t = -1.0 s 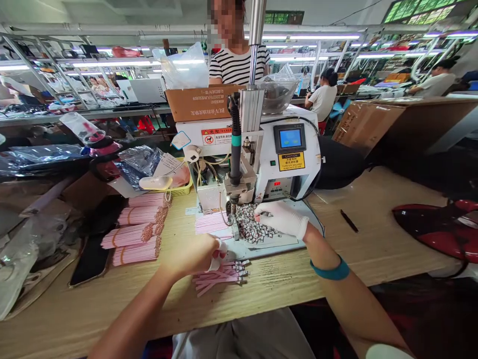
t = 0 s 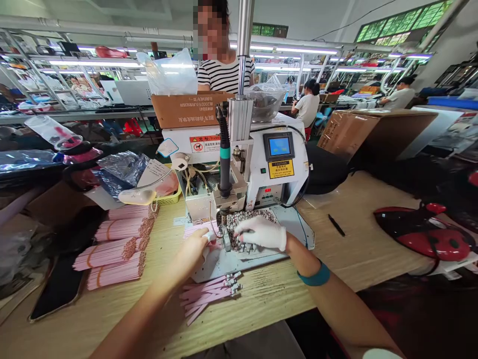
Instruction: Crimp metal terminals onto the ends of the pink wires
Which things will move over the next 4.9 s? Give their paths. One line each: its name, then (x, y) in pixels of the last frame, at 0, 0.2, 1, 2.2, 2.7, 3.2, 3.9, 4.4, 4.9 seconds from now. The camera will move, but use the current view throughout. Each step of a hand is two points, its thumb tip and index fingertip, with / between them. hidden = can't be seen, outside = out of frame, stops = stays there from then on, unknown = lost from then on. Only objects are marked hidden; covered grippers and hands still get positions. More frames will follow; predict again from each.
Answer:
small metal terminal: hidden hidden (235, 222) (233, 224) (227, 231) (227, 229) (227, 231) (224, 250) hidden
left hand: (209, 246)/(214, 246) (200, 251)/(209, 255) (211, 248)/(219, 252) (216, 241)/(207, 249) (222, 239)/(215, 244) (219, 240)/(215, 246) (216, 240)/(211, 245) (219, 255)/(215, 258) (212, 248)/(214, 252)
right hand: (243, 237)/(237, 238) (243, 220)/(237, 221) (240, 222)/(233, 222) (237, 225)/(233, 225) (227, 234)/(227, 230) (228, 234)/(227, 230) (229, 234)/(228, 228) (240, 218)/(241, 221) (236, 238)/(234, 239)

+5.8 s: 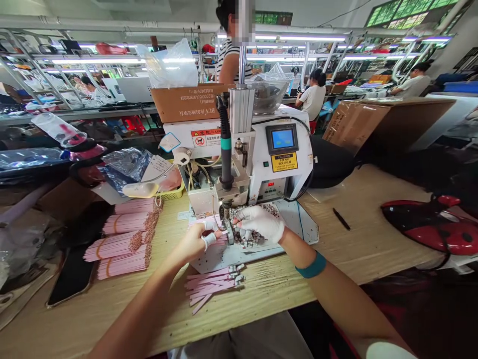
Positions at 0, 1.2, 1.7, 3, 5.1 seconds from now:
right hand: (235, 227)/(234, 223) (232, 227)/(231, 221) (238, 229)/(238, 226) (237, 222)/(238, 223) (236, 217)/(237, 215)

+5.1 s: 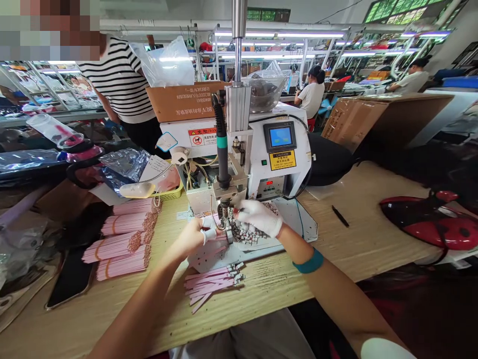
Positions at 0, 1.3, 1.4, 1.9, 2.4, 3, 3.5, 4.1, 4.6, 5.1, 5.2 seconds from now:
small metal terminal: (234, 212) (231, 221) (230, 222) (229, 221) (229, 222) (229, 222) hidden hidden hidden hidden hidden
small metal terminal: hidden hidden hidden hidden hidden hidden hidden (237, 215) (231, 219) stops
right hand: (235, 216)/(236, 214) (229, 227)/(230, 222) (230, 227)/(230, 222) (230, 227)/(230, 221) (231, 226)/(231, 220) (230, 227)/(231, 219) (239, 221)/(235, 220) (237, 219)/(237, 217) (229, 226)/(231, 220) stops

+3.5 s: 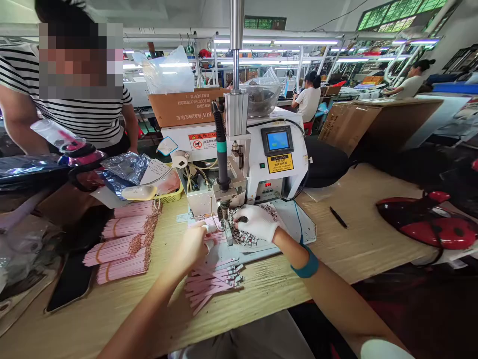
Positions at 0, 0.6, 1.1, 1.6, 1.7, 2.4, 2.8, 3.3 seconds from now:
pink wire: (214, 236) (217, 239) (218, 235) (220, 234) (220, 234) (220, 234) (216, 248) hidden
small metal terminal: hidden (236, 217) (230, 221) (229, 224) (229, 224) (228, 224) hidden hidden
left hand: (212, 242)/(213, 242) (218, 239)/(218, 241) (225, 235)/(216, 239) (222, 234)/(213, 238) (223, 234)/(213, 238) (225, 233)/(217, 237) (216, 253)/(217, 253) (208, 242)/(212, 237)
right hand: (238, 223)/(234, 222) (236, 220)/(237, 219) (229, 228)/(230, 222) (229, 228)/(229, 222) (228, 228)/(229, 222) (230, 227)/(229, 221) (243, 217)/(240, 218) (243, 219)/(242, 221)

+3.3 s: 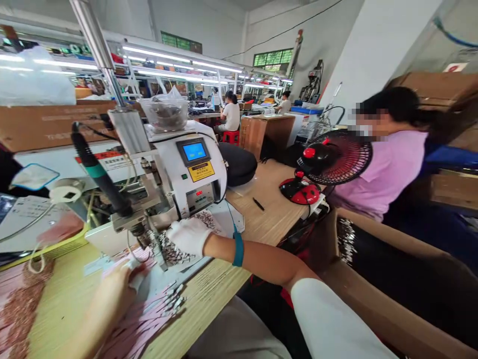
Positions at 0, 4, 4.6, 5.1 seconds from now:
left hand: (134, 280)/(142, 270) outside/(371, 266) unknown
right hand: (175, 235)/(175, 238) (167, 227)/(170, 227) (173, 225)/(172, 231) (186, 227)/(186, 232)

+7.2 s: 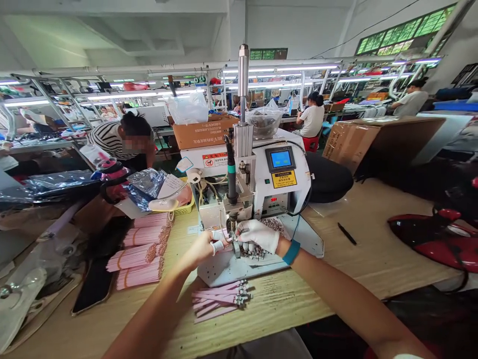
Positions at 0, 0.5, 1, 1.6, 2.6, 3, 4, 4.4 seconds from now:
left hand: (231, 244)/(222, 252) (233, 246)/(226, 251) (232, 247)/(219, 250) (229, 247)/(219, 250) (214, 267)/(220, 270) (222, 253)/(226, 254) (230, 246)/(225, 253) (232, 246)/(226, 252)
right hand: (238, 239)/(237, 235) (237, 241)/(236, 236) (237, 241)/(236, 236) (241, 239)/(239, 235) (250, 237)/(249, 237) (247, 237)/(247, 239) (242, 230)/(245, 229) (245, 236)/(240, 232)

